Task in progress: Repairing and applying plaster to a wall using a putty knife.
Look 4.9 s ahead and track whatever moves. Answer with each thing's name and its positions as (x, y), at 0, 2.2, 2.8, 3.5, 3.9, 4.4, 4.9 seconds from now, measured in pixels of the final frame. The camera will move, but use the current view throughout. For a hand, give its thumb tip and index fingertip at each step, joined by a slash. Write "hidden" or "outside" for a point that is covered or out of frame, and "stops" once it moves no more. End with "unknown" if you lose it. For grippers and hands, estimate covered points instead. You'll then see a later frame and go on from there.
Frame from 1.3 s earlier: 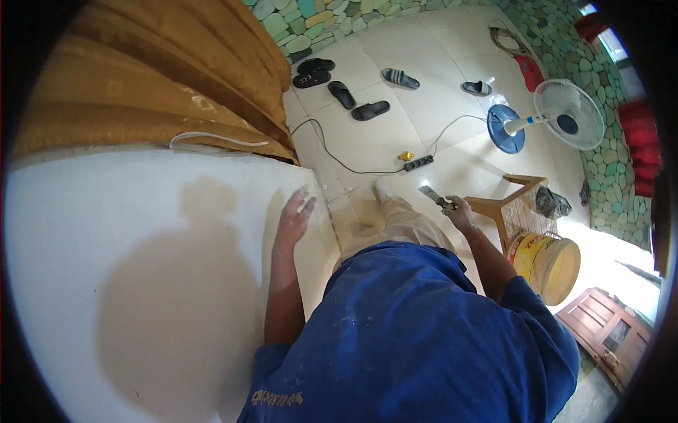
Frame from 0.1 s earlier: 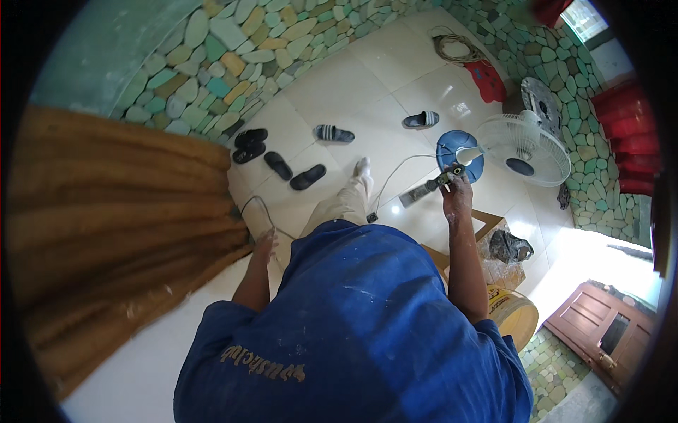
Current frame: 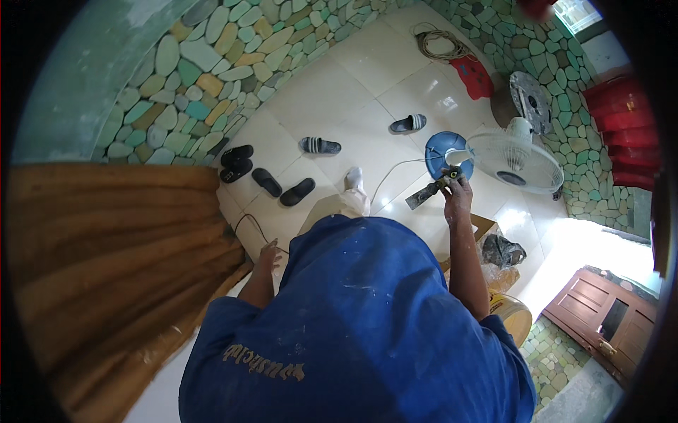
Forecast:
putty knife with black and yellow handle: (435, 187) (476, 46) (471, 36) outside outside outside outside
left hand: (274, 236)/(273, 240) (289, 72)/(286, 81) outside outside outside outside outside
right hand: (450, 178)/(451, 169) (480, 39)/(479, 37) (474, 30)/(475, 30) outside outside outside outside

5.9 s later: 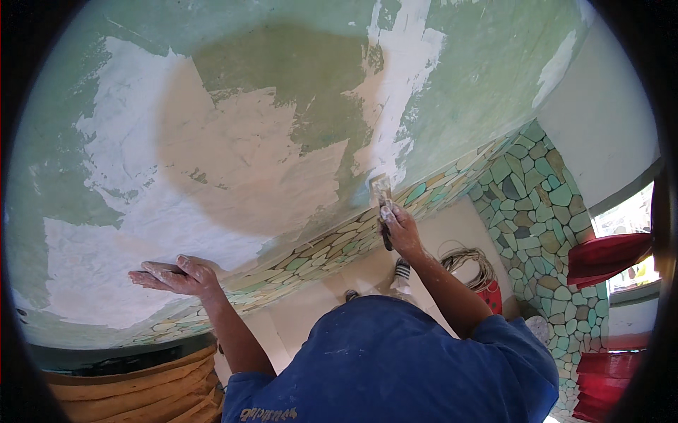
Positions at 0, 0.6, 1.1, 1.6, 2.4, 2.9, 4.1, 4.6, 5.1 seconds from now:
putty knife with black and yellow handle: (385, 210) (394, 193) (402, 169) (406, 143) (413, 237) (446, 262) (297, 275) (275, 264) (248, 266)
right hand: (383, 210)/(380, 218) (394, 191)/(387, 198) (401, 168)/(393, 178) (403, 138)/(397, 153) (415, 230)/(409, 235) (447, 258)/(441, 263) (295, 281)/(300, 274) (270, 268)/(281, 263) (242, 271)/(252, 264)

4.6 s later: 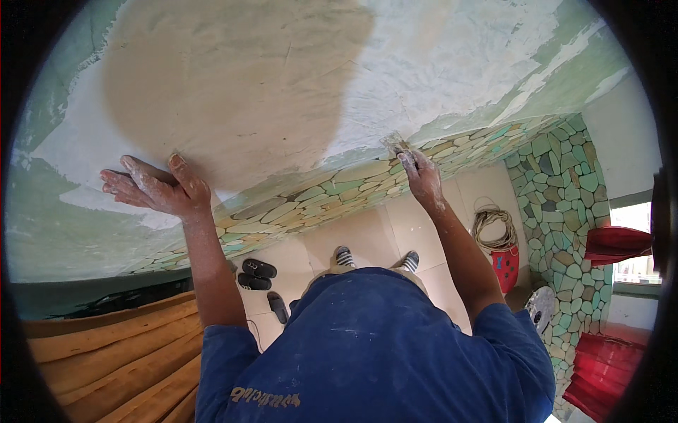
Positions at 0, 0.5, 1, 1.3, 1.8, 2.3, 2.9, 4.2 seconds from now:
putty knife with black and yellow handle: (404, 153) (392, 144) (393, 156) (401, 148) (350, 155) (314, 170) (324, 127) (406, 156)
left hand: (175, 154)/(123, 155) (178, 156)/(127, 154) (180, 157)/(131, 154) (181, 154)/(134, 151) (180, 154)/(135, 152) (186, 153)/(139, 147) (188, 155)/(144, 146) (190, 156)/(147, 147)
right hand: (401, 155)/(406, 156) (389, 146)/(392, 144) (393, 164)/(398, 163) (398, 150)/(402, 150) (351, 165)/(355, 159) (313, 175)/(312, 178) (325, 121)/(316, 135) (408, 146)/(395, 149)

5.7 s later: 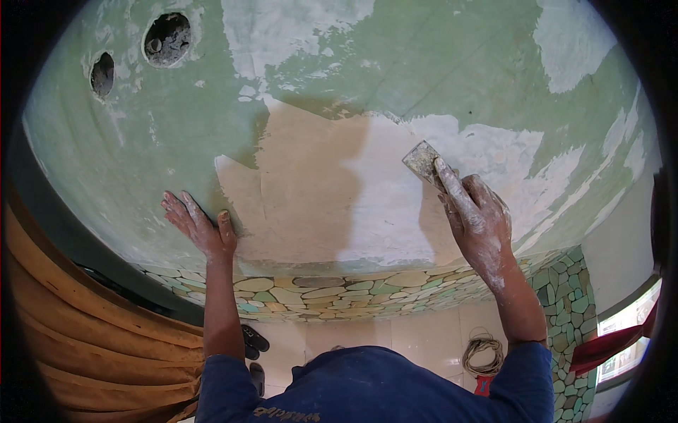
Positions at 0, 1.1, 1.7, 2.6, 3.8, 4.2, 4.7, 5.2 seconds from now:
putty knife with black and yellow handle: (438, 177) (496, 275) (387, 240) (337, 216) (323, 138) (319, 185) (338, 213) (287, 228)
left hand: (224, 209)/(182, 190) (134, 154)/(100, 133) (144, 207)/(117, 185) (142, 223)/(121, 203) stops
right hand: (450, 203)/(442, 164) (487, 289)/(496, 263) (382, 255)/(394, 228) (330, 230)/(350, 202) (313, 175)/(327, 128) (315, 207)/(327, 168) (329, 230)/(347, 200) (289, 246)/(293, 214)

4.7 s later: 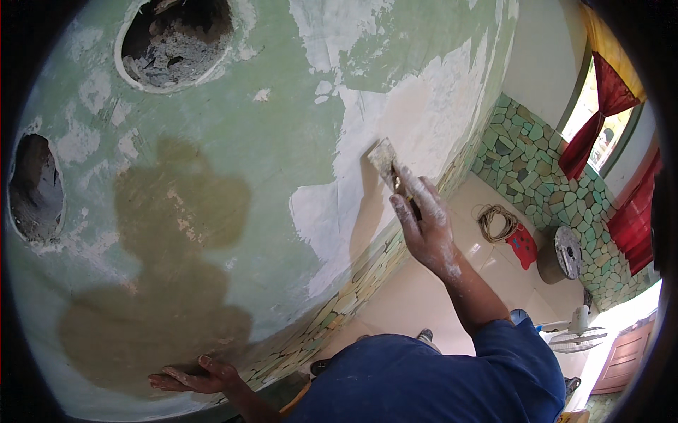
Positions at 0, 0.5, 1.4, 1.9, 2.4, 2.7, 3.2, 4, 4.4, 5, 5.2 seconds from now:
putty knife with black and yellow handle: (395, 179) (354, 228) (378, 243) (455, 295) (525, 270) (519, 258) (524, 205) (516, 105) (509, 77) (507, 59) (508, 67)
right hand: (395, 198)/(398, 162) (364, 243)/(356, 210) (376, 264)/(382, 228) (456, 287)/(452, 288) (528, 264)/(524, 261) (524, 253)/(519, 250) (527, 201)/(521, 199) (517, 110)/(516, 104) (510, 83)/(510, 77) (508, 65)/(508, 61) (509, 72)/(509, 67)

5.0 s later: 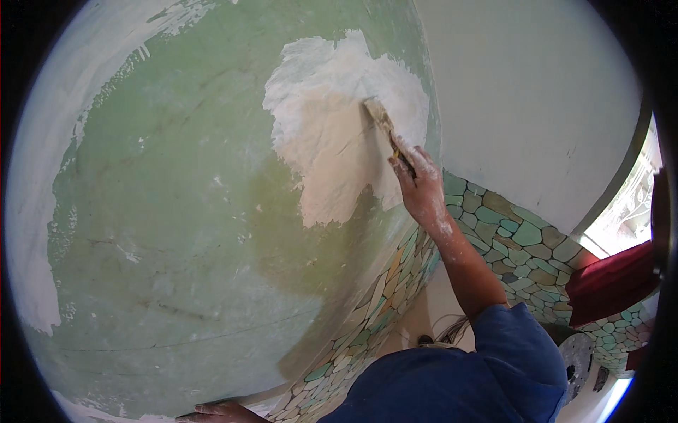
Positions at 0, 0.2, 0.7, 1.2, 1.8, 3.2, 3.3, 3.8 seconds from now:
putty knife with black and yellow handle: (392, 137) (402, 167) (395, 162) (398, 167) (395, 187) (385, 159) (401, 175) (414, 154)
right hand: (396, 164)/(397, 141) (404, 187)/(407, 164) (399, 190)/(399, 165) (401, 194)/(400, 166) (402, 210)/(400, 183) (389, 188)/(387, 162) (404, 195)/(403, 172) (418, 175)/(420, 154)

